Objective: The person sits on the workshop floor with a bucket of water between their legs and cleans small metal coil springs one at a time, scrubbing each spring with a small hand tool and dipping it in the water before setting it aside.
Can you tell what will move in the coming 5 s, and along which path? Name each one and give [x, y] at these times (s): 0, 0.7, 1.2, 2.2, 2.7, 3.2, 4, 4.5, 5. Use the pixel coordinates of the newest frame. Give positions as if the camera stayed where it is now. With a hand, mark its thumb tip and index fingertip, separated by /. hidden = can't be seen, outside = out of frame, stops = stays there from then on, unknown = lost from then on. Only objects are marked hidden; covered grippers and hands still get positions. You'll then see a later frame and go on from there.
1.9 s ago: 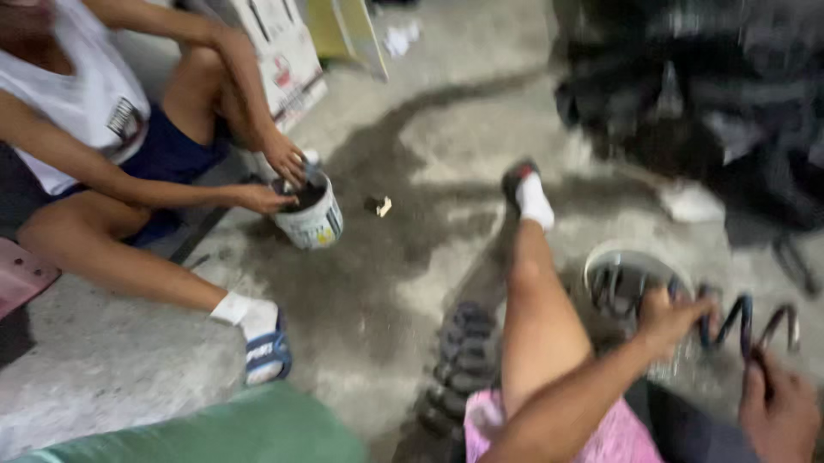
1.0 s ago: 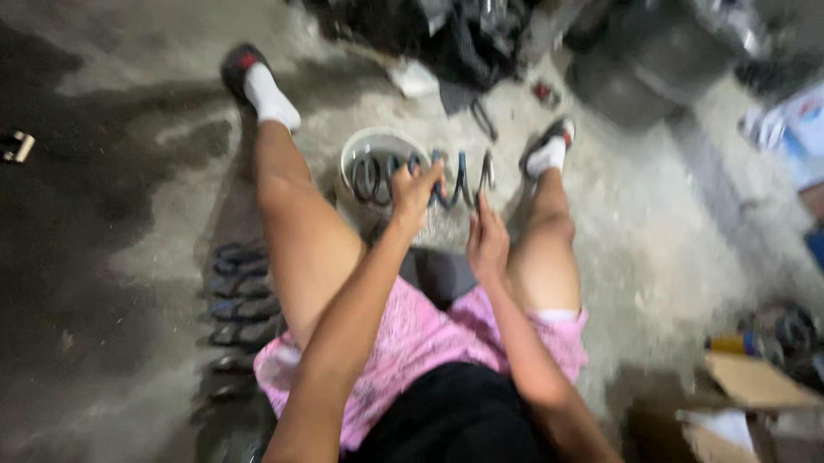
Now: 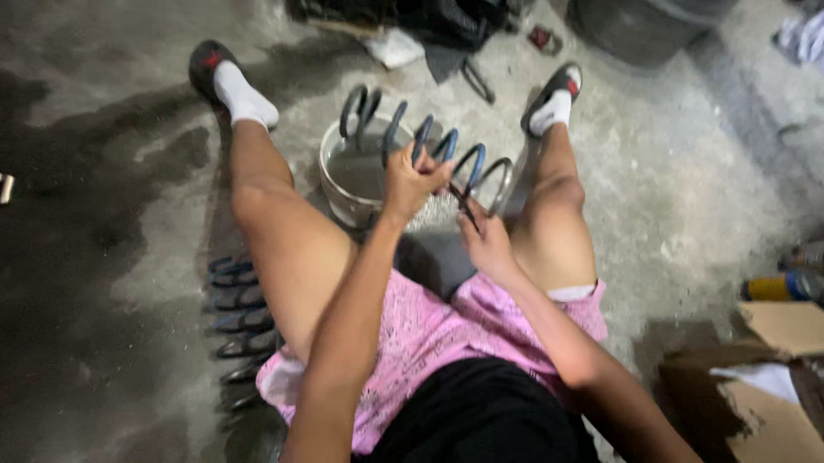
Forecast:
blue and gray coil spring: [425, 148] [434, 152] [428, 160] [396, 167] [382, 180] [385, 174] [396, 164] [392, 168] [382, 134]
small black scrubbing tool: [465, 208] [471, 219] [458, 210] [488, 191] [435, 153] [438, 139] [453, 136] outside [472, 76]
left hand: [452, 164]/[419, 169] [454, 173]/[424, 177] [429, 165]/[404, 174] [409, 146]/[407, 155] [381, 156]/[386, 161] [414, 161]/[389, 129] [444, 178]/[423, 118] [434, 168]/[420, 148] [432, 152]/[423, 136]
right hand: [463, 220]/[458, 193] [468, 234]/[458, 212] [453, 250]/[448, 213] [485, 198]/[482, 178] [437, 166]/[431, 146] [447, 134]/[434, 138] [450, 131]/[457, 109] outside [483, 83]/[473, 75]

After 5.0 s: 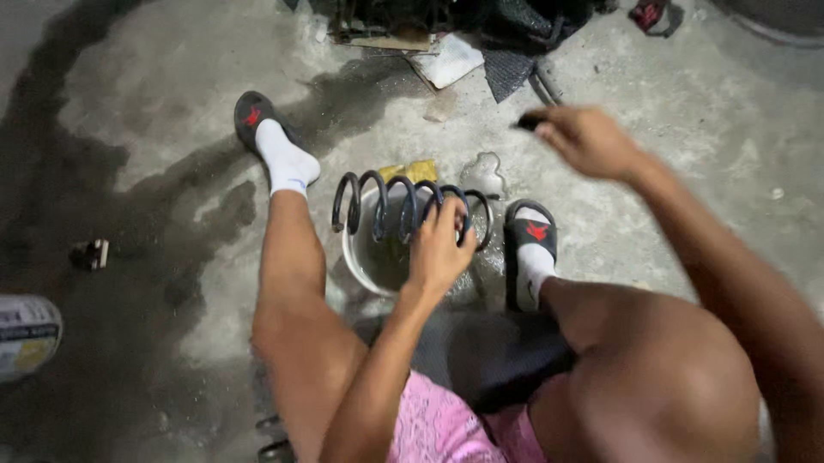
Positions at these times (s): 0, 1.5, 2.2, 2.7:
blue and gray coil spring: [412, 210] [445, 251] [437, 256] [433, 247]
small black scrubbing tool: [530, 123] [510, 186] [489, 196] [494, 193]
left hand: [470, 228]/[459, 211] [515, 266]/[508, 239] [409, 324]/[412, 239] [400, 295]/[395, 259]
right hand: [544, 135]/[533, 119] [505, 192]/[502, 183] [487, 203]/[487, 197] [494, 200]/[492, 196]

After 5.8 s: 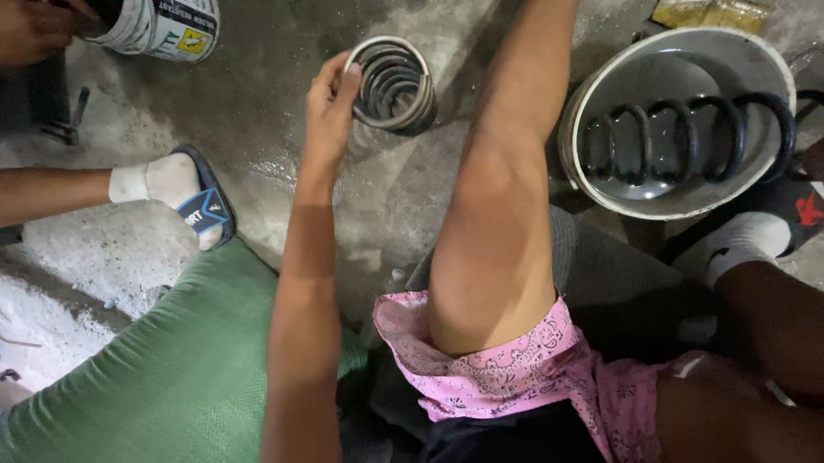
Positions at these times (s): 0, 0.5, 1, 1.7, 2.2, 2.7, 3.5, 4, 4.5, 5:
blue and gray coil spring: hidden hidden [702, 138] [695, 137] hidden hidden [730, 152] [739, 143] stops
dark gray coil spring: [393, 86] [388, 81] [396, 81] [398, 201] [416, 206] stops
left hand: [351, 69]/[356, 60] [347, 68]/[361, 46] [350, 92]/[363, 84] [332, 246]/[334, 245] [353, 253]/[344, 226] [759, 193]/[798, 124] [713, 200]/[768, 100] [735, 198]/[787, 104] [738, 196]/[798, 98] [739, 196]/[802, 100]

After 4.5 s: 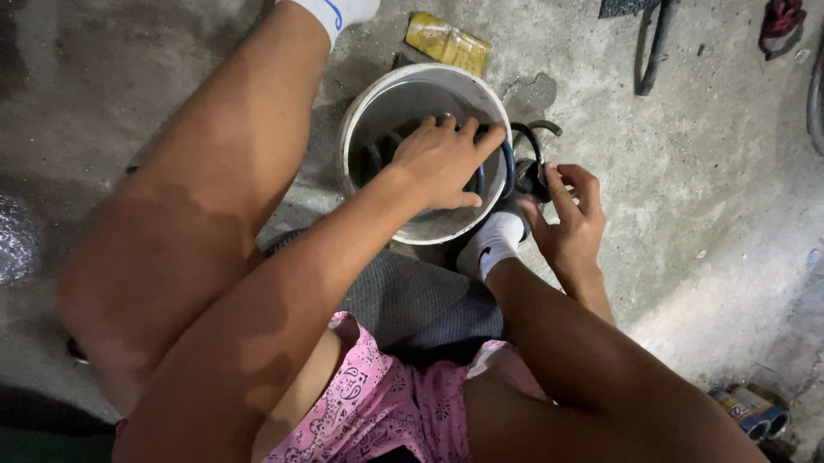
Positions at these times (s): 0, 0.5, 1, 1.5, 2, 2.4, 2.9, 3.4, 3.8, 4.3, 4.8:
small black scrubbing tool: [537, 183] [546, 183] [556, 186] [560, 176] [562, 185] [553, 150] [545, 143] [538, 144] [539, 153] hidden hidden
right hand: [526, 202]/[546, 166] [539, 191]/[544, 164] [541, 186]/[535, 167] [545, 181]/[534, 159] [549, 188]/[536, 166] [550, 172]/[537, 142] [548, 171]/[529, 137] [540, 173]/[523, 149] [543, 178]/[528, 157] [543, 204]/[533, 192] [565, 188]/[557, 170]

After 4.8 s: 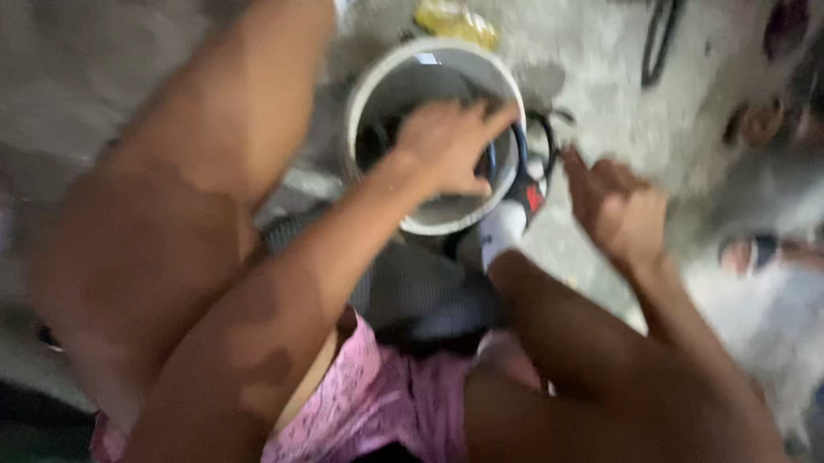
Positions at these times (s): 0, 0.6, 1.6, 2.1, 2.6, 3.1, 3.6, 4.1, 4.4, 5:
blue and gray coil spring: [479, 149] [478, 151] [475, 151] [469, 148] [471, 144] [466, 151] [461, 144] [453, 144] stops
small black scrubbing tool: hidden hidden hidden [552, 152] [545, 153] [538, 153] [531, 153] [601, 80] [646, 103] [574, 135]
left hand: [481, 195]/[512, 107] [476, 191]/[512, 102] [471, 199]/[503, 112] [470, 185]/[503, 102] [472, 190]/[504, 106] [469, 193]/[497, 107] [459, 184]/[491, 95] [457, 188]/[486, 100] [453, 183]/[481, 98] [449, 184]/[474, 98]
right hand: [575, 170]/[568, 150] [566, 195]/[550, 174] [569, 179]/[560, 163] [540, 184]/[530, 157] [534, 190]/[527, 179] [526, 192]/[513, 172] [526, 177]/[519, 143] [605, 109]/[618, 60] [661, 116]/[667, 91] [570, 140]/[588, 130]

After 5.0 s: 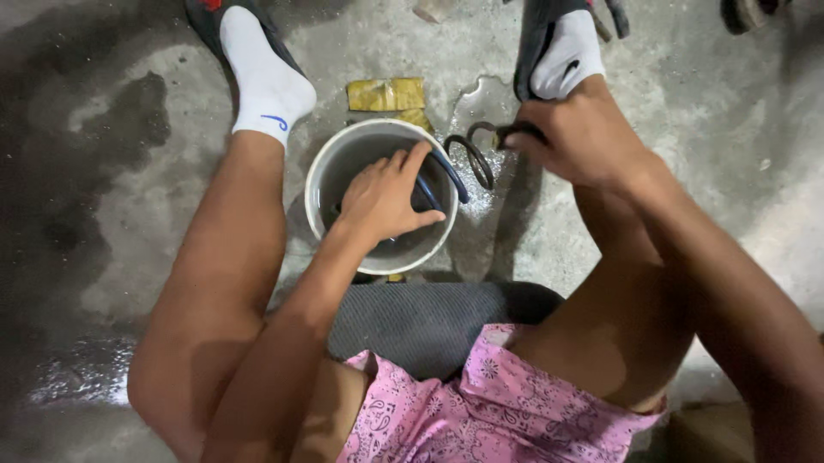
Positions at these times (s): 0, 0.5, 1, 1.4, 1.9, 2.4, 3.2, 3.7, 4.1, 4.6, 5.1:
blue and gray coil spring: [422, 184] [413, 193] [401, 190] [407, 190] [411, 194] [402, 191] [391, 180] [401, 180] [416, 172] [423, 176] [428, 176]
small black scrubbing tool: [515, 132] [504, 183] [495, 162] [498, 158] [492, 157] [492, 160] [492, 161] [489, 176] [486, 182] [495, 179] [435, 157]
left hand: [437, 218]/[424, 143] [436, 208]/[414, 150] [372, 147]/[383, 162] [405, 117]/[421, 139] [425, 179]/[406, 155] [415, 213]/[394, 192] [373, 150]/[369, 153] [405, 193]/[381, 184] [427, 203]/[407, 192] [425, 186]/[407, 162] [425, 161]/[422, 148]
right hand: [512, 139]/[527, 122] [493, 196]/[499, 187] [493, 171]/[499, 162] [496, 165]/[502, 154] [499, 165]/[500, 153] [500, 166]/[497, 155] [501, 168]/[500, 156] [499, 179]/[500, 174] [497, 185]/[499, 180] [499, 181]/[503, 177] [473, 158]/[476, 136]

